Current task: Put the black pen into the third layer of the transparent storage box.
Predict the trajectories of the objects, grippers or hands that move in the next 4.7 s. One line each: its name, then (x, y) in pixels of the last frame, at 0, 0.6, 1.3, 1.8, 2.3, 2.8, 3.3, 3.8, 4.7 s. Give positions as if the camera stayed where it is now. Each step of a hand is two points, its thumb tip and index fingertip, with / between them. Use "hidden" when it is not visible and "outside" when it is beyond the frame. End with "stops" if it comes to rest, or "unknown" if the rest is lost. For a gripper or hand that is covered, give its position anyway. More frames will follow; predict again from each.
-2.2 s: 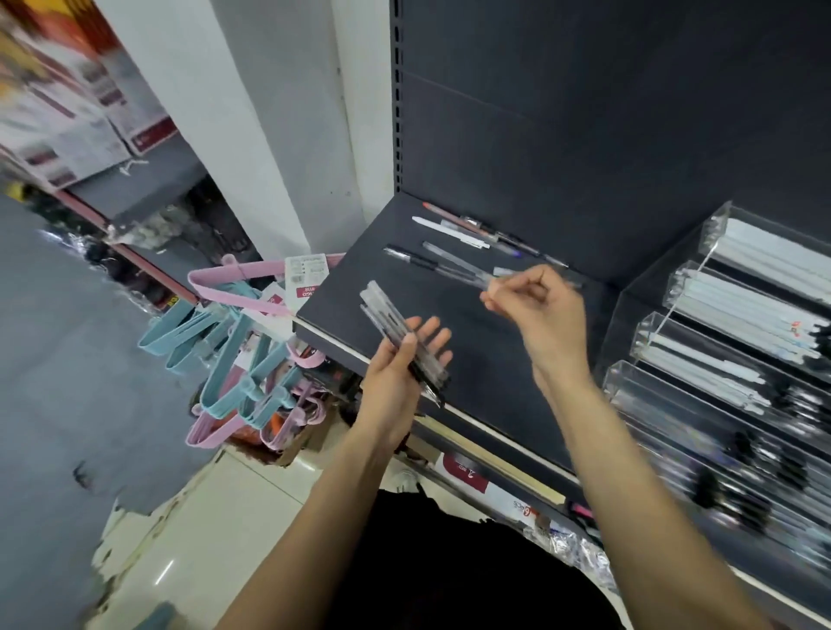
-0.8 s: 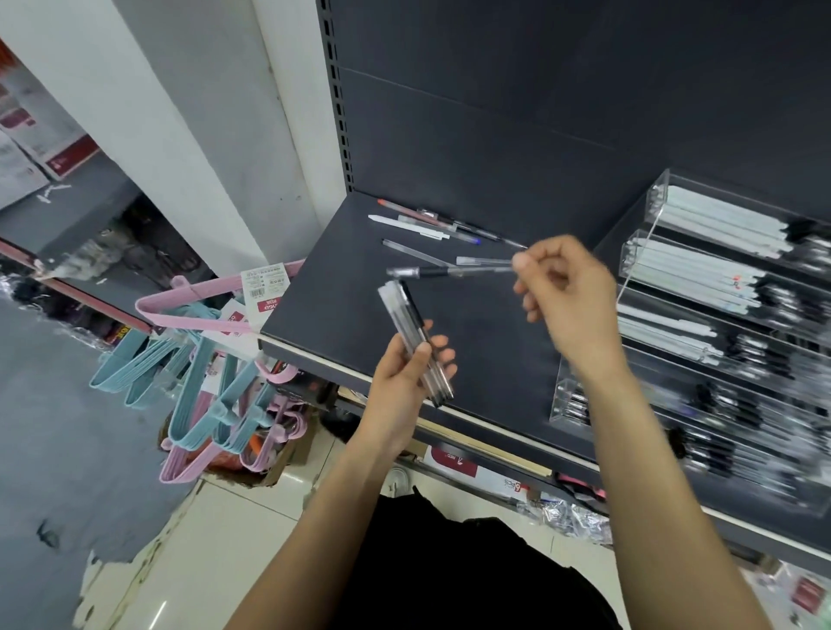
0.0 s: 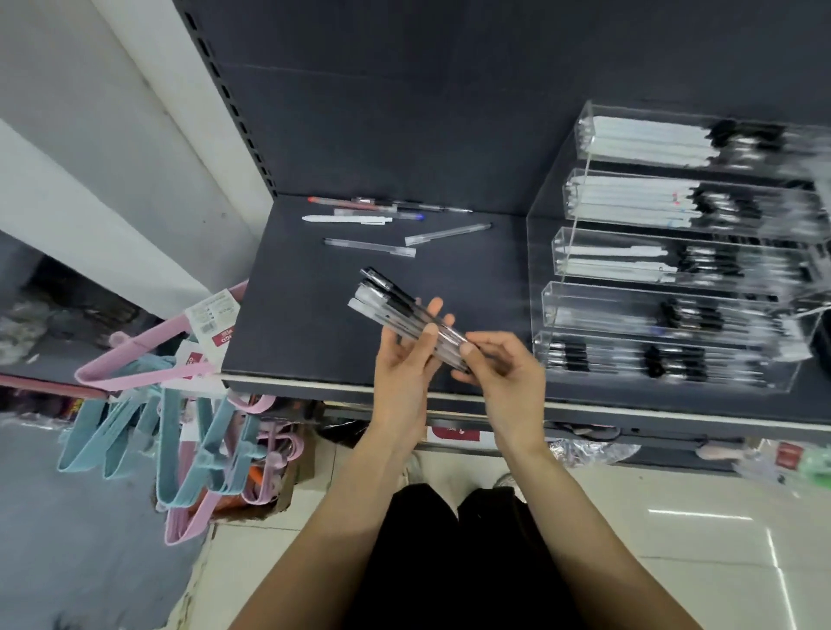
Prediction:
black-capped clear pen: (413, 307) (554, 348) hidden hidden hidden hidden hidden hidden hidden
black-capped clear pen: (412, 313) (549, 358) (540, 388) (544, 381) (608, 363) hidden hidden hidden hidden
frosted translucent pen: (410, 322) (552, 367) (540, 396) (543, 390) (570, 396) (554, 397) (595, 371) hidden hidden
frosted translucent pen: (406, 331) (548, 377) (539, 404) (543, 398) (567, 406) (552, 408) (586, 382) (564, 362) (635, 321)
left hand: (432, 327)/(424, 301) (564, 362)/(570, 360) (538, 384)/(547, 376) (545, 378)/(552, 368) (576, 384)/(574, 372) (557, 385)/(567, 381) (599, 368)/(598, 356) (573, 348)/(563, 343) (595, 322)/(576, 308)
right hand: (463, 348)/(464, 339) (608, 379)/(612, 372) (651, 370)/(654, 368) (649, 364)/(636, 363) (630, 375)/(624, 365) (633, 382)/(631, 375) (635, 377)/(627, 363) (643, 323)/(637, 319) (688, 308)/(683, 300)

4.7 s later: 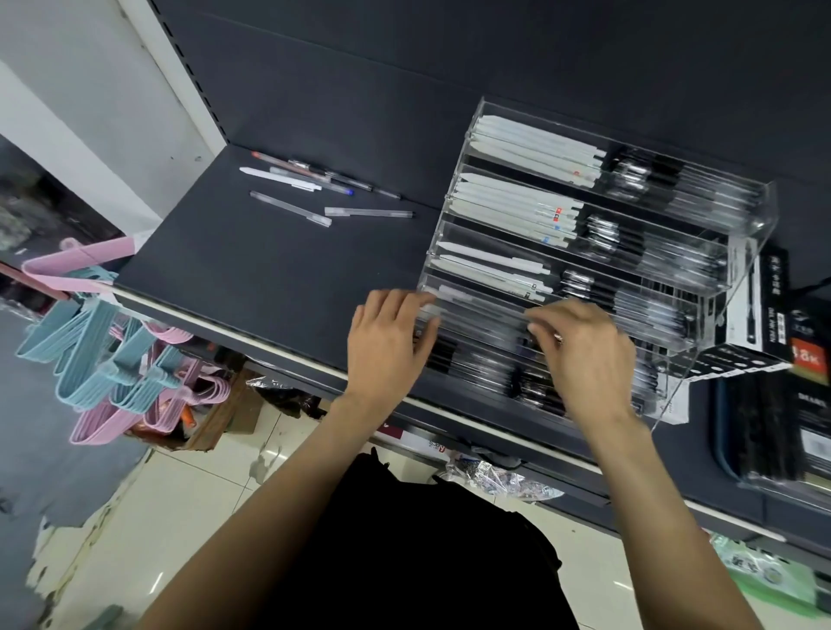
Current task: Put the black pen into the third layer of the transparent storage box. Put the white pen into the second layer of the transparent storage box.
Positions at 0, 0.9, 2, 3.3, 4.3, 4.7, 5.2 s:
white pen: (279, 178) (279, 178) (302, 201) (334, 290) (397, 319) (335, 267) (301, 246)
frosted translucent pen: (291, 209) (291, 209) (308, 215) (349, 300) (404, 332) (351, 280) (323, 256)
frosted translucent pen: (369, 212) (369, 212) (314, 183) (341, 289) (395, 315) (324, 269) (287, 245)
left hand: (435, 315)/(426, 298) (386, 290)/(394, 283) (291, 208)/(292, 188) (320, 312)/(344, 305) (385, 330)/(409, 333) (345, 272)/(365, 251) (316, 258)/(329, 231)
right hand: (534, 325)/(531, 315) (465, 303)/(454, 290) (314, 222)/(333, 190) (369, 268)/(369, 260) (444, 288)/(430, 270) (407, 270)/(405, 253) (328, 317)/(344, 307)

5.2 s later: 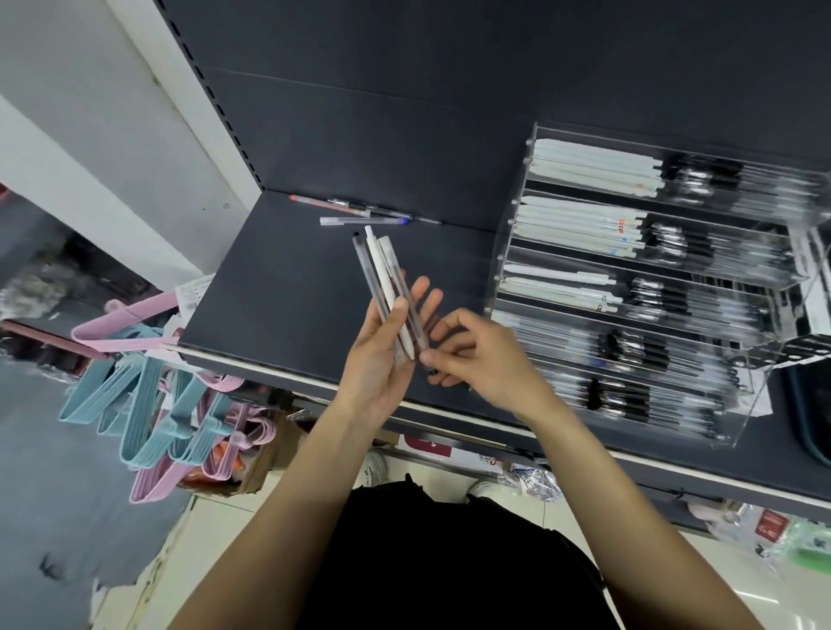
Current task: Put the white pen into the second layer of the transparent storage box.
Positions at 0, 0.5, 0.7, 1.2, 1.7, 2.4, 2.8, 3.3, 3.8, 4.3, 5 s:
white pen: (388, 291) (348, 285) (350, 280) (362, 317) (334, 301) (351, 322) (367, 229) (391, 308) (469, 305) (550, 274) (557, 272)
frosted translucent pen: (404, 296) (370, 277) (363, 278) (371, 319) (338, 300) (362, 333) (345, 325) (371, 316) (457, 310) (493, 302) (520, 293)
frosted translucent pen: (374, 291) (334, 283) (335, 278) (365, 262) (345, 277) (370, 332) (353, 322) (366, 318) (448, 316) (483, 308) (510, 301)
left hand: (402, 300)/(409, 272) (367, 290)/(368, 258) (367, 289)/(369, 262) (365, 334)/(374, 311) (349, 302)/(348, 278) (362, 339)/(363, 307) (354, 330)/(362, 308) (388, 320)/(391, 299) (471, 321)/(479, 316) (500, 302)/(503, 304) (528, 295)/(532, 288)
right hand: (420, 356)/(434, 344) (410, 334)/(413, 329) (395, 317)/(399, 313) (360, 197)/(364, 202) (382, 313)/(391, 316) (322, 279)/(328, 283) (404, 270)/(406, 261) (422, 330)/(424, 322) (503, 342)/(516, 335) (601, 304)/(601, 295) (618, 285)/(583, 272)

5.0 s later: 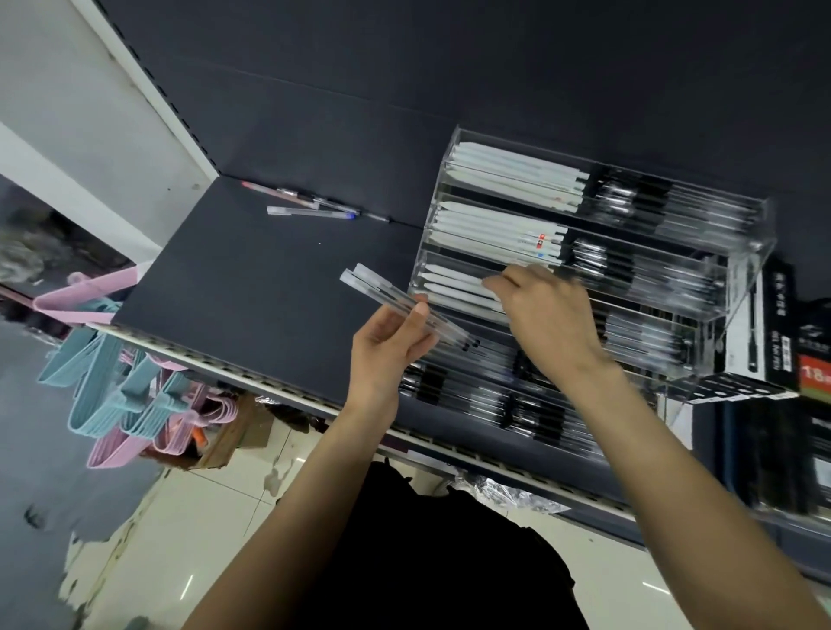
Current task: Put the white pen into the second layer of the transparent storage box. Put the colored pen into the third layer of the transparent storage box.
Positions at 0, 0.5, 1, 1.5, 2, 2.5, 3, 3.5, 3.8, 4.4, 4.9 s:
frosted translucent pen: (417, 304) (437, 335) (467, 343) hidden hidden hidden hidden hidden hidden hidden hidden
frosted translucent pen: (405, 312) (423, 338) (365, 362) (379, 360) (456, 354) (465, 344) hidden hidden hidden hidden hidden
translucent pen with blue end: (312, 213) (312, 213) (312, 213) (312, 213) (312, 213) (312, 213) (312, 213) (312, 228) (308, 238) (259, 242) (267, 295)
translucent red pen: (280, 195) (280, 195) (280, 195) (280, 195) (280, 195) (280, 195) (280, 195) (268, 223) (261, 240) (237, 307) (253, 362)
black-capped clear pen: (352, 210) (352, 210) (352, 210) (352, 210) (352, 210) (352, 210) (352, 210) (337, 222) (334, 247) (317, 256) (296, 298)
black-capped clear pen: (313, 199) (313, 199) (313, 199) (313, 199) (313, 199) (313, 199) (313, 199) (309, 221) (299, 226) (271, 241) (280, 304)
left hand: (424, 307)/(430, 299) (449, 343)/(459, 331) (385, 363)/(384, 347) (397, 362)/(382, 339) (393, 342)/(375, 313) (399, 340)/(406, 318) (282, 234)/(284, 196) (288, 225)/(290, 210) (283, 240)/(282, 235) (261, 281)/(284, 281) (272, 319)/(303, 316)
right hand: (532, 303)/(501, 286) (459, 362)/(455, 347) (517, 358)/(502, 359) (462, 354)/(456, 339) (503, 353)/(501, 346) (497, 366)/(503, 361) (334, 241)/(335, 213) (329, 228)/(345, 210) (325, 238)/(336, 225) (296, 245)/(301, 256) (270, 290)/(280, 305)

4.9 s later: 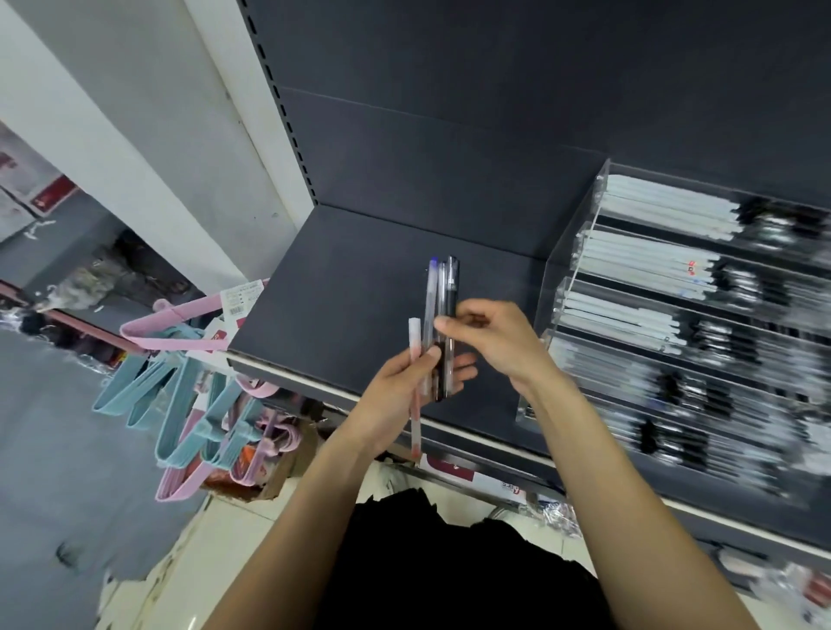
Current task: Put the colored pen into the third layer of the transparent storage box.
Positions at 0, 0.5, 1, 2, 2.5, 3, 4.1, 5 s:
translucent pen with blue end: (430, 322) (412, 358) (383, 340) (353, 349) (398, 338) (393, 344) (416, 366) (597, 365)
translucent red pen: (415, 390) (406, 424) (380, 422) (392, 391) (411, 413) (387, 399) (403, 389) (585, 370)
black-capped clear pen: (451, 325) (432, 361) (410, 347) (376, 345) (425, 356) (375, 347) (382, 346) (443, 343)
black-capped clear pen: (440, 331) (421, 371) (394, 331) (367, 355) (414, 363) (367, 358) (375, 355) (451, 354)
left hand: (436, 347)/(463, 343) (428, 388)/(450, 381) (403, 384)/(423, 364) (382, 348)/(392, 329) (423, 374)/(439, 358) (381, 358)/(388, 338) (396, 341)/(412, 338) (474, 355)/(485, 336)
right hand: (434, 318)/(444, 332) (399, 316)/(409, 316) (379, 249)/(388, 260) (402, 384)/(403, 378) (369, 293)/(371, 296) (429, 357)/(432, 353) (434, 414)/(443, 400) (627, 403)/(638, 397)

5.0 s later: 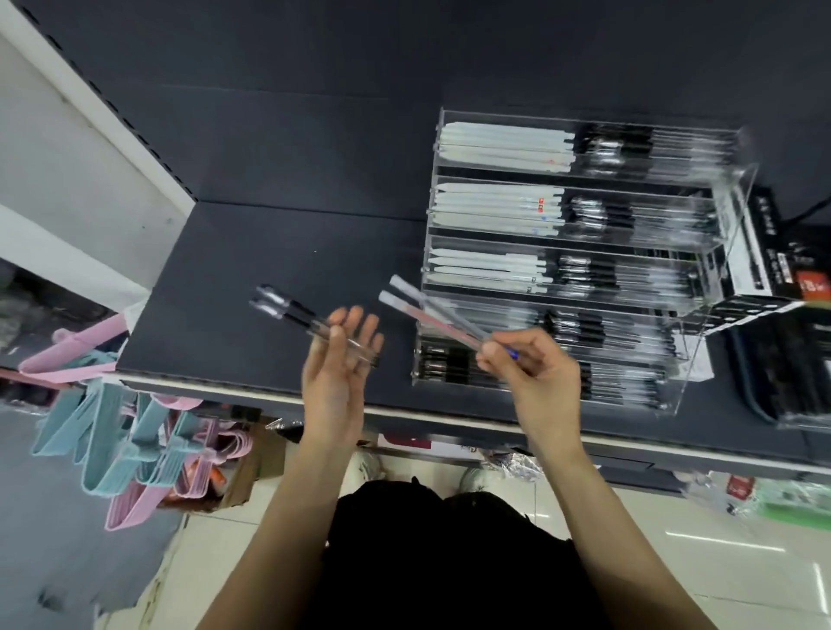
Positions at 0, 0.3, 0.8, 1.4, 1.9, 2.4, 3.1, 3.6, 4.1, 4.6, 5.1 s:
translucent pen with blue end: (454, 317) (420, 325) (526, 275) (486, 312) stops
translucent red pen: (441, 325) (415, 334) (406, 354) (398, 359) (412, 350) (489, 326) stops
black-capped clear pen: (319, 322) (392, 338) (394, 357) (386, 364) (398, 353) (395, 355) (430, 351) hidden hidden hidden hidden
black-capped clear pen: (312, 333) (386, 345) (391, 365) (384, 373) (396, 361) (392, 365) (425, 361) (369, 378) (412, 391) (487, 370) hidden
left hand: (339, 329)/(349, 309) (415, 340)/(421, 318) (417, 357)/(416, 342) (408, 360)/(401, 343) (421, 354)/(418, 335) (415, 359)/(412, 338) (461, 363)/(467, 342) (388, 378)/(373, 375) (429, 391)/(417, 388) (476, 386)/(469, 370) (472, 390)/(460, 363)
right hand: (484, 349)/(490, 342) (445, 350)/(452, 347) (560, 286)/(560, 284) (520, 306)/(527, 310) (466, 354)/(463, 335) (532, 335)/(527, 328) (472, 387)/(470, 375) (518, 379)/(517, 378) (486, 383)/(479, 369) (557, 361)/(552, 358) (531, 367)/(518, 368)

